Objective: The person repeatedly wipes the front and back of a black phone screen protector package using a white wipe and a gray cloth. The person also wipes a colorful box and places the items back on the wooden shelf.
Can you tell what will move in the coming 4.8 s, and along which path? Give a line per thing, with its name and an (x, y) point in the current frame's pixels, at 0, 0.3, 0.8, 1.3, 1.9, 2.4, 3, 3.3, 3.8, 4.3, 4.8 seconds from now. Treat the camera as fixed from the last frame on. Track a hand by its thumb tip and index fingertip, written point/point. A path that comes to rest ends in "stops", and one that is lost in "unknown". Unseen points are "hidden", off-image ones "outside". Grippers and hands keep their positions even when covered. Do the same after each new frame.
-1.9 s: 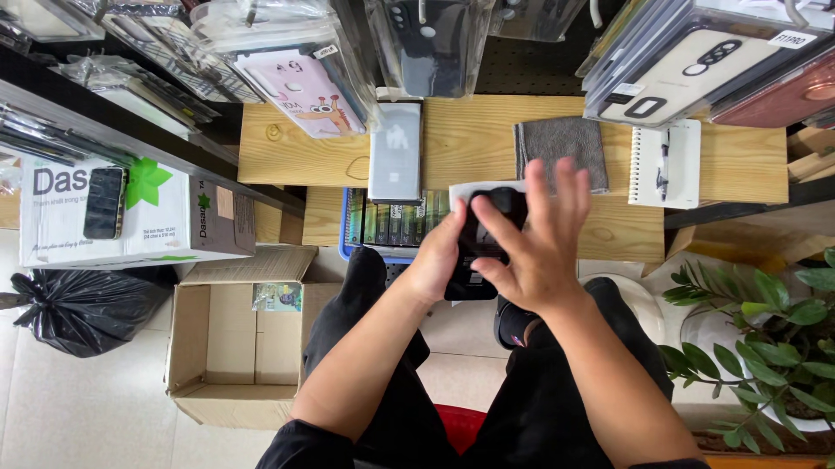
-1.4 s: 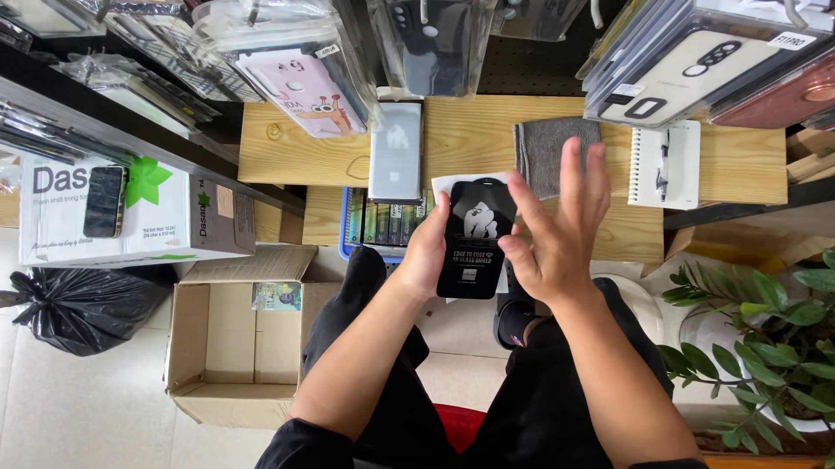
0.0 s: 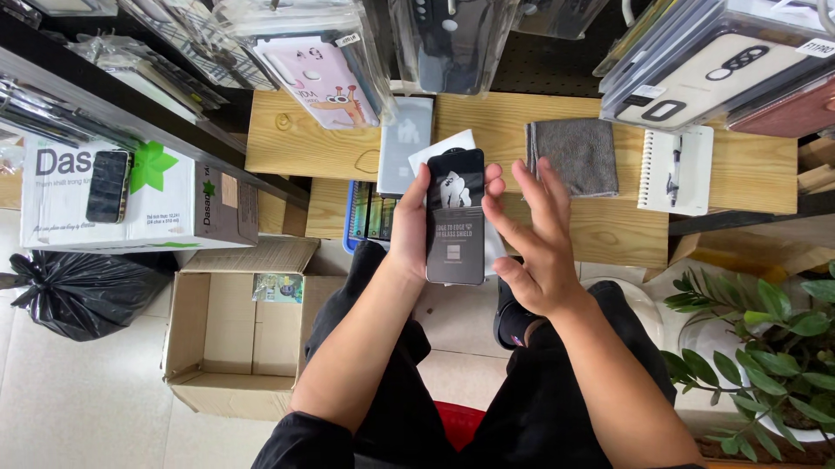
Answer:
black screen protector with gorilla print: (455, 216) (438, 201) (427, 192) (430, 193) (437, 198) (444, 205) (434, 202) (439, 206) (462, 211) (505, 233) (516, 227)
white translucent sleeve: (441, 149) (414, 143) (448, 237) (450, 238) (456, 240) (469, 243) (449, 249) (451, 243) (455, 233) (495, 233) (504, 231)
left hand: (431, 164)/(495, 169) (405, 157)/(467, 150) (379, 158)/(409, 133) (382, 165)/(412, 140) (389, 170)/(417, 149) (395, 172)/(423, 158) (386, 168)/(420, 151) (388, 167)/(416, 151) (433, 167)/(449, 148) (529, 237)/(518, 164) (531, 259)/(512, 167)
right hand: (494, 268)/(485, 200) (485, 283)/(469, 218) (492, 288)/(475, 227) (477, 281)/(473, 222) (468, 284)/(462, 233) (455, 293)/(441, 247) (467, 291)/(455, 242) (457, 307)/(442, 260) (485, 294)/(462, 242) (538, 272)/(504, 209) (578, 240)/(525, 187)

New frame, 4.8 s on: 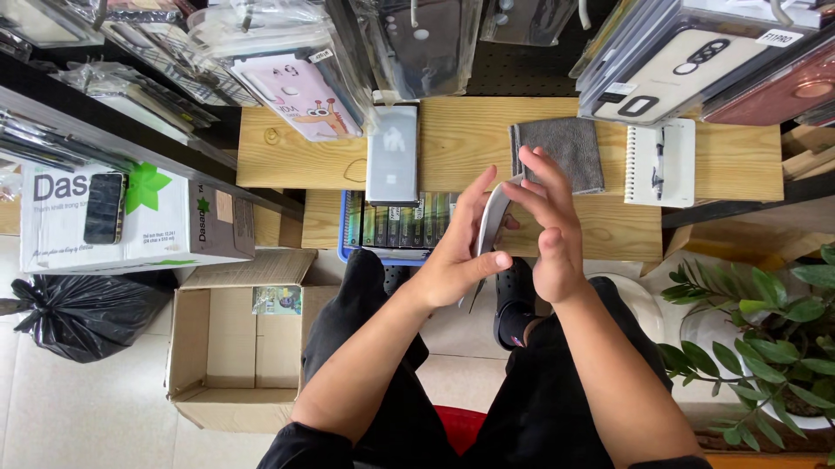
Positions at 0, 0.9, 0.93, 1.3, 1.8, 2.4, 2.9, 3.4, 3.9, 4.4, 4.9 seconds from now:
black screen protector with gorilla print: (496, 228) (471, 236) (471, 236) (472, 243) (470, 238) (468, 230) (467, 231) (473, 239) (473, 235) stops
white translucent sleeve: (485, 232) (445, 175) (444, 176) (446, 181) (446, 174) (443, 165) (442, 165) (449, 176) (450, 173) (448, 169) (453, 165)
left hand: (513, 258)/(491, 169) (440, 191)/(500, 184) (439, 191)/(502, 187) (431, 189)/(517, 204) (429, 178)/(513, 200) (424, 171)/(501, 191) (424, 175)/(502, 188) (435, 176)/(507, 196) (437, 177)/(503, 195) (430, 176)/(508, 197) (440, 175)/(501, 188)
right hand: (553, 237)/(501, 188) (559, 193)/(562, 191) (562, 192)/(565, 202) (561, 204)/(573, 244) (546, 188)/(543, 204) (531, 194)/(528, 199) (512, 197)/(510, 200) (517, 201)/(510, 206) (517, 202)/(510, 207) (550, 188)/(540, 183) (489, 232)/(498, 169)

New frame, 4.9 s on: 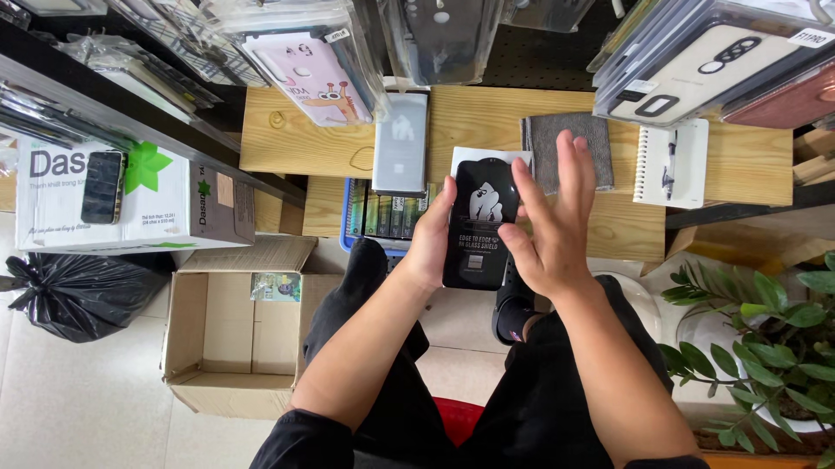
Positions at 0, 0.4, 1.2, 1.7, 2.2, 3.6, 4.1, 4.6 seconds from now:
black screen protector with gorilla print: (481, 224) (459, 210) (437, 197) (457, 211) (484, 232) (490, 224) (509, 221) (545, 220)
white translucent sleeve: (467, 156) (456, 139) (433, 124) (456, 144) (497, 167) (492, 169) (471, 202) (439, 190)
left hand: (453, 166)/(514, 182) (425, 148)/(487, 163) (387, 151)/(470, 149) (414, 164)/(483, 173) (457, 180)/(517, 196) (461, 186)/(493, 161) (464, 185)/(479, 158) (427, 170)/(430, 145)
right hand: (502, 226)/(515, 162) (447, 286)/(436, 220) (464, 296)/(440, 246) (458, 286)/(445, 239) (504, 252)/(487, 204) (493, 243)/(524, 170) (512, 222)/(541, 148) (601, 190)/(565, 140)

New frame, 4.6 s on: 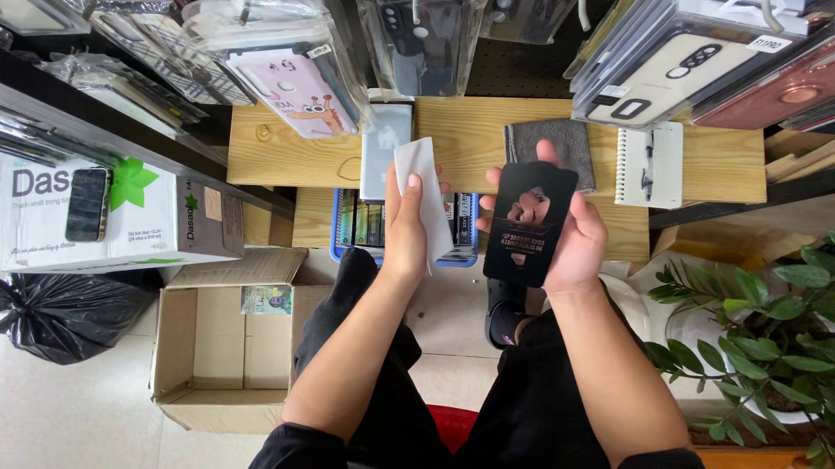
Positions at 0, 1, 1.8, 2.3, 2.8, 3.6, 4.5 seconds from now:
black screen protector with gorilla print: (528, 224) (522, 226) (521, 223) (518, 224) (515, 228) (513, 230) (512, 234)
left hand: (412, 179)/(415, 154) (420, 182)/(426, 159) (425, 181)/(439, 164) stops
right hand: (580, 193)/(544, 146) (572, 203)/(541, 156) (568, 193)/(537, 150) (564, 194)/(533, 151) (560, 202)/(528, 158) (561, 205)/(526, 159) (559, 208)/(522, 164)

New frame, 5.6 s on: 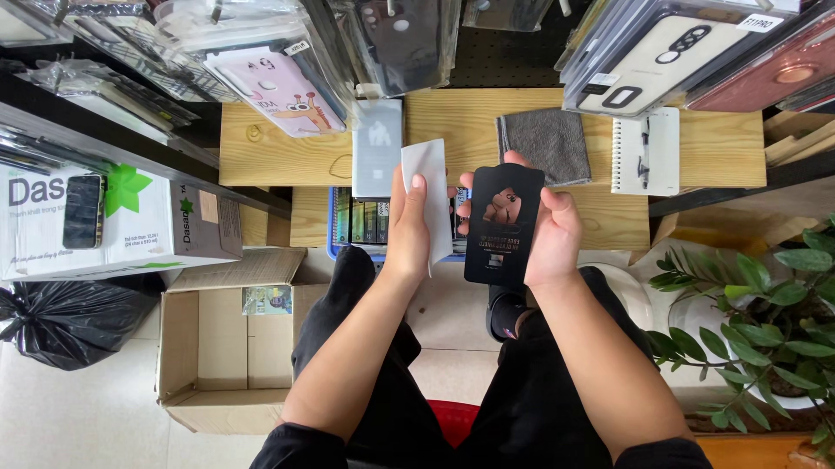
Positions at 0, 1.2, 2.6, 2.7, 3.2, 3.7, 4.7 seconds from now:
black screen protector with gorilla print: (502, 224) (502, 224) (576, 171) (567, 174) (494, 181) hidden hidden
white translucent sleeve: (429, 202) (431, 202) (480, 205) (481, 208) (471, 208) (471, 223) (408, 155)
left hand: (416, 177)/(431, 159) (417, 178)/(434, 162) (477, 213)/(488, 198) (481, 216)/(493, 202) (474, 205)/(476, 205) (476, 203)/(478, 212) (375, 157)/(350, 141)
right hand: (550, 194)/(512, 154) (547, 194)/(510, 152) (626, 161)/(641, 126) (602, 170)/(630, 133) (493, 198)/(499, 160) (493, 202)/(492, 176) (411, 162)/(414, 164)

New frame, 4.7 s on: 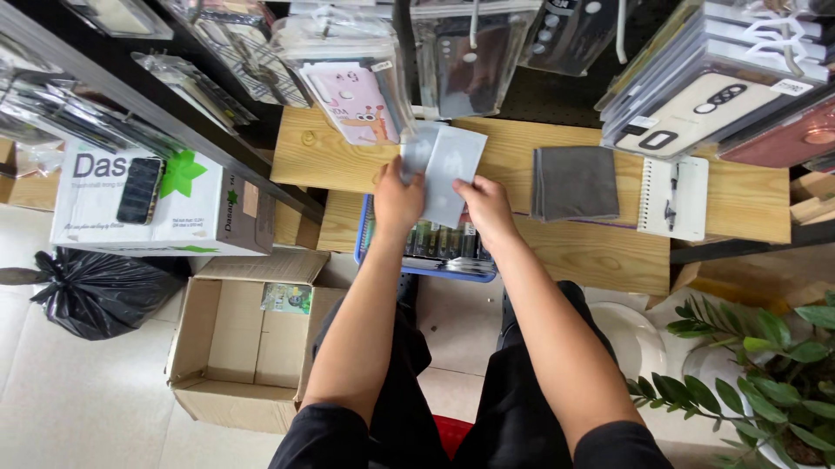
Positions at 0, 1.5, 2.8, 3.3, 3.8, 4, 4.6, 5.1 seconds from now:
stack of screen protectors in white sleeves: (416, 151) (509, 171) (500, 194) (491, 196) (500, 188) stops
left hand: (420, 173)/(398, 156) (513, 189)/(485, 148) (493, 192)/(497, 175) (494, 191)/(495, 180) (496, 193)/(495, 180) (481, 190)/(486, 182) (491, 181)/(491, 181) (507, 191)/(492, 173)
right hand: (452, 181)/(453, 183) (508, 183)/(517, 162) (504, 207)/(500, 190) (504, 212)/(510, 217) (521, 201)/(520, 199) (534, 196)/(531, 194) (519, 205)/(523, 196) (505, 208)/(507, 196)

